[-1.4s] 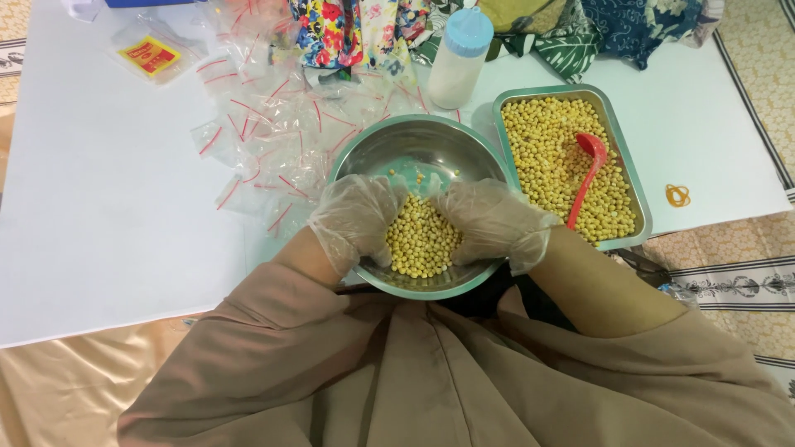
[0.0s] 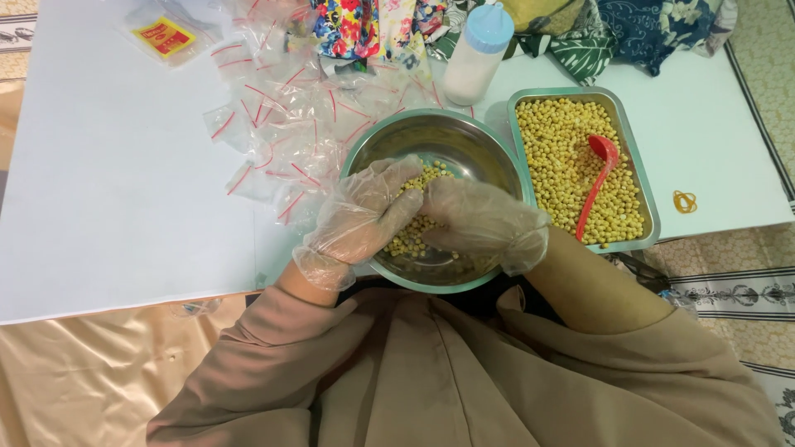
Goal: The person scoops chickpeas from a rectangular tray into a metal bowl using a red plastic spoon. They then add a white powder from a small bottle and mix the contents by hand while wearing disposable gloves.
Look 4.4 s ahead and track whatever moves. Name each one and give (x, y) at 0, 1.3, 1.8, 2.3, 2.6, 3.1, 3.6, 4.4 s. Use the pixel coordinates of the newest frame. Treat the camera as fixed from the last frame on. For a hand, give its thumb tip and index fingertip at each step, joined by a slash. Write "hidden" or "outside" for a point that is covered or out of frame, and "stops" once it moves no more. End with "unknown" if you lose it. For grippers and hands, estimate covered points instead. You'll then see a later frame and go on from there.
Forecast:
small heap of yellow chickpeas: (414, 214) (438, 227) (432, 223) (436, 220) (434, 224) (431, 232) (436, 237) (440, 234)
left hand: (418, 197)/(423, 170) (407, 272)/(407, 224) (396, 250)/(397, 199) (436, 233)/(434, 192) (425, 219)/(413, 143) (433, 210)/(413, 187) (404, 267)/(400, 214) (438, 238)/(421, 209)
right hand: (415, 243)/(404, 216) (465, 275)/(460, 250) (462, 251)/(443, 180) (435, 235)/(405, 201) (430, 211)/(424, 156) (437, 210)/(437, 195) (473, 270)/(440, 192) (457, 234)/(421, 212)

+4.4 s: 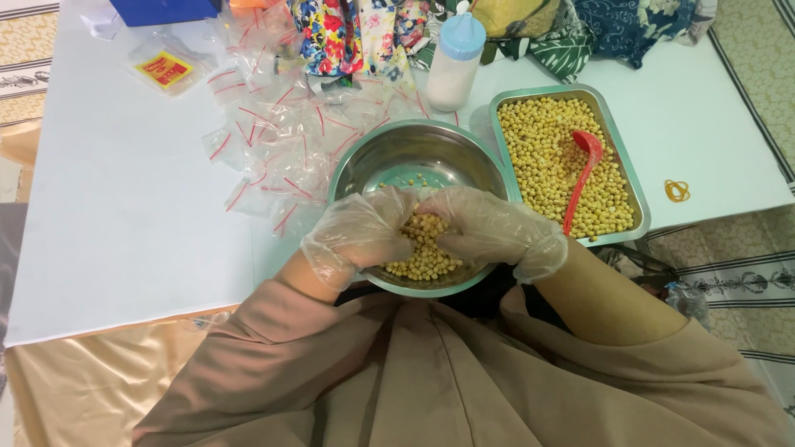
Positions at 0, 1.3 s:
small heap of yellow chickpeas: (424, 242) (417, 220)
left hand: (421, 245)/(406, 218) (411, 230)/(399, 191)
right hand: (440, 240)/(404, 222) (442, 234)/(416, 180)

